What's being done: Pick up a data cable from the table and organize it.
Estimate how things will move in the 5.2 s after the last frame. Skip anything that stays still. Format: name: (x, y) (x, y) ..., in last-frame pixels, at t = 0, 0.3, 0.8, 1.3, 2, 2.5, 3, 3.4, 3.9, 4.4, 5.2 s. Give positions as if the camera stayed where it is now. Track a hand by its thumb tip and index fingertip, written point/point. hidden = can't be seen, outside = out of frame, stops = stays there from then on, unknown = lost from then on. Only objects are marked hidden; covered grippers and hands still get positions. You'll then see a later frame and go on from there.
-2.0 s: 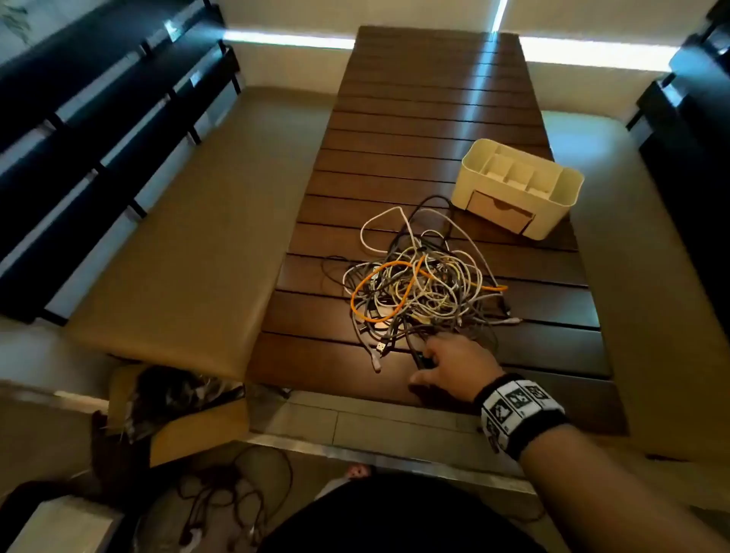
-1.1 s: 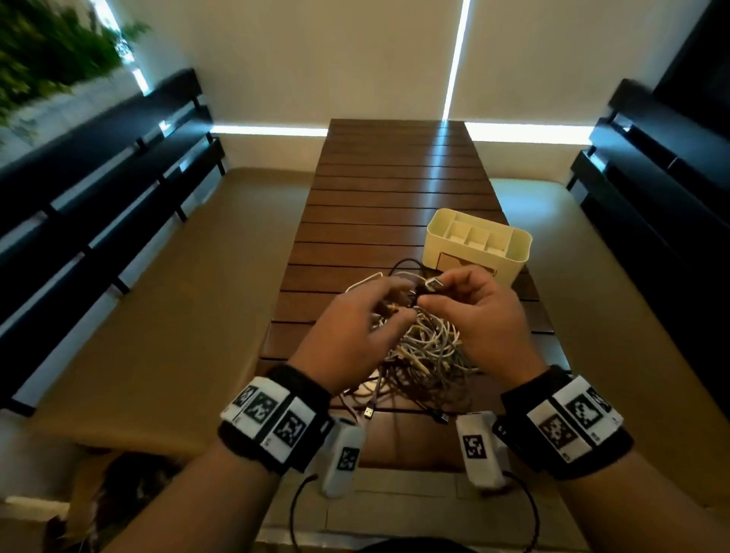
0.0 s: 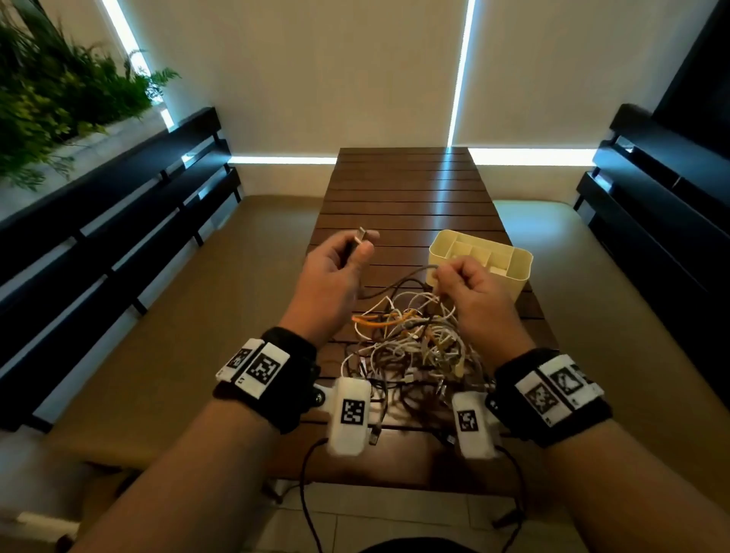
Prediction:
dark braided USB cable: (390, 287) (410, 268) (386, 303) (407, 278) (382, 253) (393, 276) (384, 251) (378, 289) (392, 287) (402, 284) (368, 325)
tangled pile of cables: (411, 340) (410, 344) (425, 331) (412, 352) (412, 386) stops
left hand: (367, 245)/(378, 239) (409, 267)/(402, 284) (332, 276)/(342, 290) (398, 265)/(396, 285) (346, 240)/(354, 265) (397, 277)/(397, 293) (345, 278)/(346, 301) (374, 288)/(385, 288) (360, 288)/(361, 309) (405, 276)/(397, 298) (375, 313)/(380, 330)
right hand: (439, 263)/(430, 278) (420, 267)/(412, 274) (462, 248)/(455, 258) (420, 266)/(417, 270) (429, 291)/(418, 302) (405, 274)/(402, 280) (450, 253)/(438, 269) (395, 309)/(393, 317) (441, 285)/(433, 304) (414, 286)/(413, 294) (414, 346)/(404, 369)

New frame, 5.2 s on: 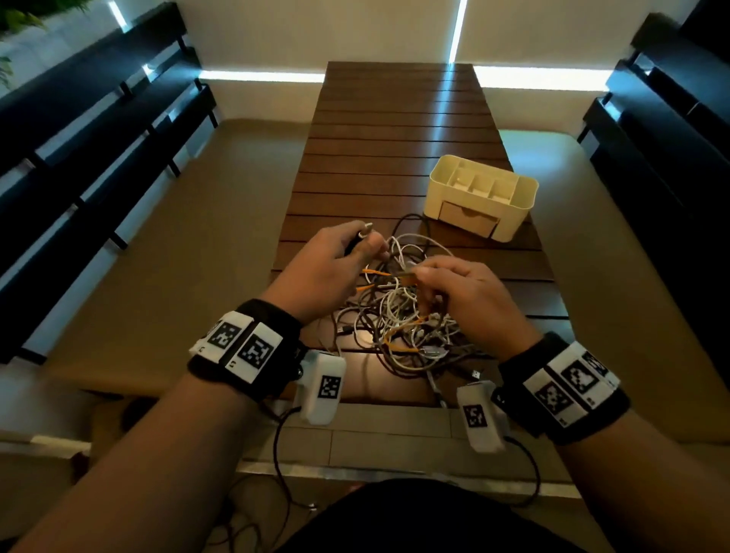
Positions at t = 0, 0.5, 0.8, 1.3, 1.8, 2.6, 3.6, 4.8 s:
dark braided USB cable: (371, 246) (336, 346) (360, 321) (341, 343) (369, 335) (400, 304) (353, 271) (365, 203)
orange USB cable: (386, 291) (386, 291) (386, 291) (402, 318) (417, 283) (419, 260) (393, 221) (397, 209)
left hand: (378, 233)/(383, 252) (340, 248)/(368, 247) (375, 237)/(398, 234) (360, 274)/(376, 270) (378, 263)/(394, 254) (417, 248)/(418, 232) (374, 169)/(372, 181) (395, 214)/(390, 224)
right hand: (419, 268)/(408, 291) (419, 324)/(410, 316) (369, 342)/(355, 339) (414, 364)/(412, 344) (432, 292)/(427, 282) (415, 250)/(421, 240) (425, 217)/(416, 226) (409, 208)/(399, 214)

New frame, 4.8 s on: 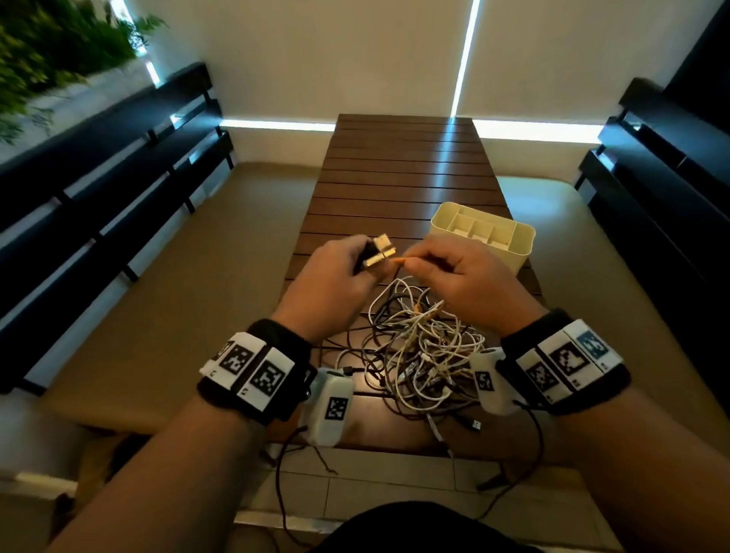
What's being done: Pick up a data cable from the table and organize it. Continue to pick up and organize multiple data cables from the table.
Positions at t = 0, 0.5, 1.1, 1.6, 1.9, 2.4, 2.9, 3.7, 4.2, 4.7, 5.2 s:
dark braided USB cable: (367, 253) (333, 271) (336, 318) (384, 265) (343, 333) (302, 365) (382, 259) (366, 268) (328, 378) (363, 427) (353, 396)
orange USB cable: (397, 261) (379, 269) (393, 263) (414, 267) (404, 294) (374, 283) (412, 267) (395, 266) (364, 391) (364, 433) (353, 445)
left hand: (395, 263)/(391, 274) (357, 276)/(353, 291) (361, 227)/(363, 244) (408, 273)/(397, 289) (389, 230)/(389, 247) (344, 273)/(341, 290) (407, 267)/(398, 284) (392, 276)/(393, 282) (373, 297)/(372, 314) (369, 307)/(389, 312) (340, 306)/(361, 315)
right hand: (409, 259)/(399, 263) (423, 248)/(420, 256) (422, 280)/(411, 296) (407, 271)/(405, 272) (425, 295)/(421, 294) (438, 252)/(429, 247) (418, 271)/(410, 272) (413, 250)/(400, 259) (421, 373)/(416, 372) (358, 413)/(353, 365) (402, 398)/(402, 414)

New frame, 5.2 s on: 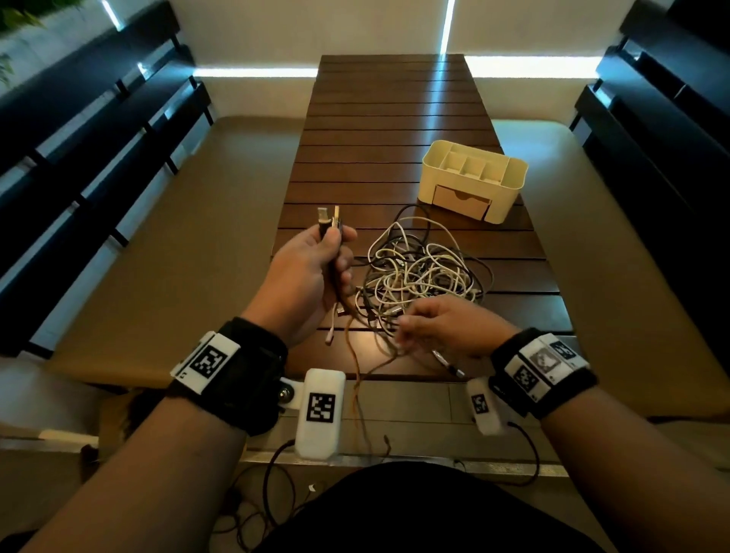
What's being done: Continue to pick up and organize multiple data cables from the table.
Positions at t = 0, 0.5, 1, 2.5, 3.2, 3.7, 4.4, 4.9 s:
dark braided USB cable: (351, 314) (379, 347) (392, 332) (394, 311) (355, 265) (354, 281) (329, 278) (296, 296)
orange USB cable: (354, 353) (389, 368) (399, 344) (401, 317) (366, 275) (365, 284) (338, 287) (302, 307)
black USB cable: (411, 222) (457, 343) (475, 254) (407, 225) (392, 206) (394, 204) (378, 195) (370, 204)
left hand: (333, 230)/(355, 236) (387, 278)/(405, 286) (397, 259)/(417, 267) (401, 210)/(414, 210) (369, 161)/(365, 164) (378, 185)/(371, 196) (377, 189)/(360, 204) (329, 224)/(324, 236)
right hand: (398, 320)/(399, 335) (463, 355)/(473, 350) (486, 247)/(495, 234) (408, 233)/(418, 207) (427, 185)/(421, 194) (409, 215)/(400, 225) (388, 185)/(384, 196) (429, 188)/(425, 199)

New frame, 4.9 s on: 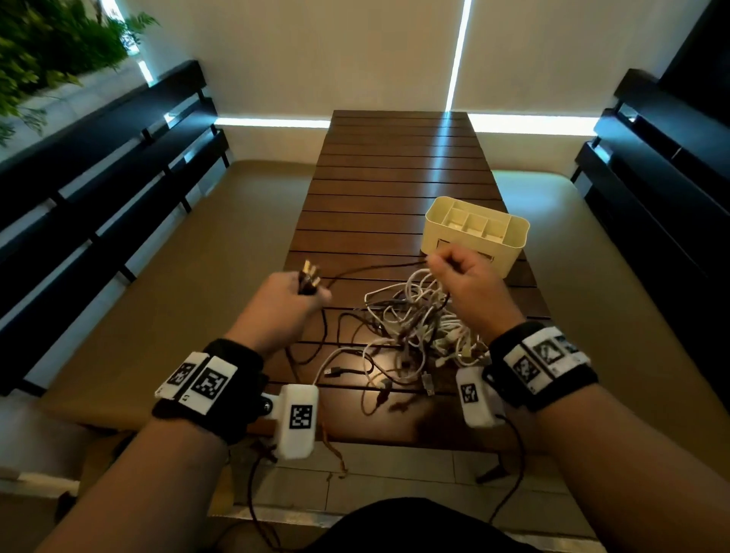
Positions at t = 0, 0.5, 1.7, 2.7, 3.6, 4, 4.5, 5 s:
dark braided USB cable: (291, 363) (338, 246) (323, 369) (349, 271) (356, 264) (295, 370) (284, 372) (287, 372)
orange USB cable: (297, 374) (320, 472) (330, 375) (318, 380) (323, 369) (302, 376) (293, 378) (299, 375)
black USB cable: (371, 268) (383, 282) (379, 280) (375, 277) (383, 262) (384, 257) (365, 243) (367, 262)
left hand: (329, 289)/(323, 301) (364, 255)/(364, 244) (366, 275)/(357, 290) (381, 282)/(363, 288) (378, 274)/(371, 281) (351, 290)/(342, 302) (333, 278)/(332, 275) (334, 265)/(329, 280)
right hand: (430, 258)/(425, 269) (404, 282)/(402, 287) (386, 288)/(384, 299) (387, 271)/(381, 274) (387, 261)/(377, 256) (426, 243)/(418, 252) (412, 231)/(401, 225) (388, 295)/(385, 304)

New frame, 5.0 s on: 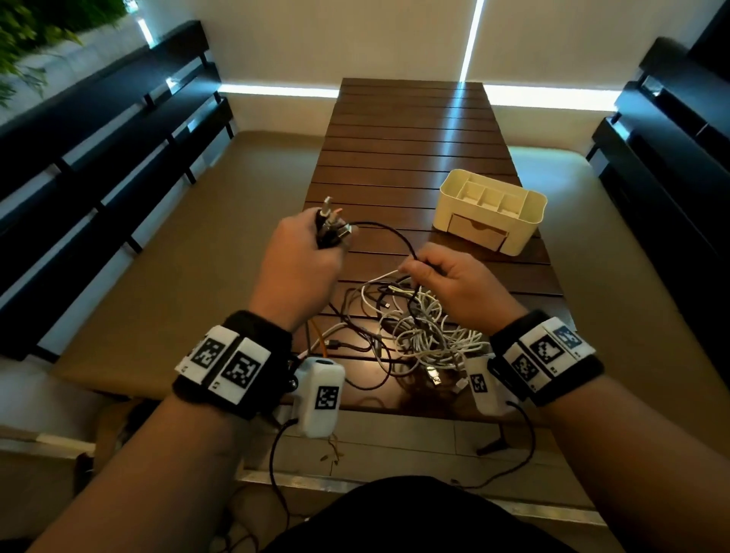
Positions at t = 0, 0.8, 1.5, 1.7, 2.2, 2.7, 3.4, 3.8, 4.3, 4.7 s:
dark braided USB cable: (308, 336) (295, 350) (279, 342) (320, 352) (341, 371) (335, 389) (349, 375) (352, 375) (374, 363) (391, 358)
orange USB cable: (319, 340) (305, 351) (285, 350) (322, 366) (351, 389) (348, 408) (358, 392) (361, 390) (384, 377) (397, 370)
black USB cable: (388, 229) (369, 261) (353, 376) (337, 342) (339, 385) (334, 380) (367, 389) (378, 393) (395, 370) (409, 364)
white USB cable: hidden hidden hidden hidden hidden (426, 352) (425, 351) (410, 343) (409, 286) (410, 291)
left hand: (355, 231)/(350, 245) (348, 234)/(337, 255) (318, 248)/(313, 264) (352, 282)/(365, 270) (340, 295)/(349, 295) (333, 312)/(342, 312) (364, 301)/(369, 305) (366, 303)/(379, 301) (371, 270)/(387, 274) (401, 264)/(419, 265)
right hand: (408, 264)/(403, 273) (377, 294)/(372, 296) (399, 399)/(401, 396) (401, 332)/(398, 311) (416, 382)/(408, 384) (429, 336)/(418, 334) (435, 365)/(431, 355) (407, 356)/(409, 352) (407, 284)/(410, 266) (415, 281)/(411, 270)

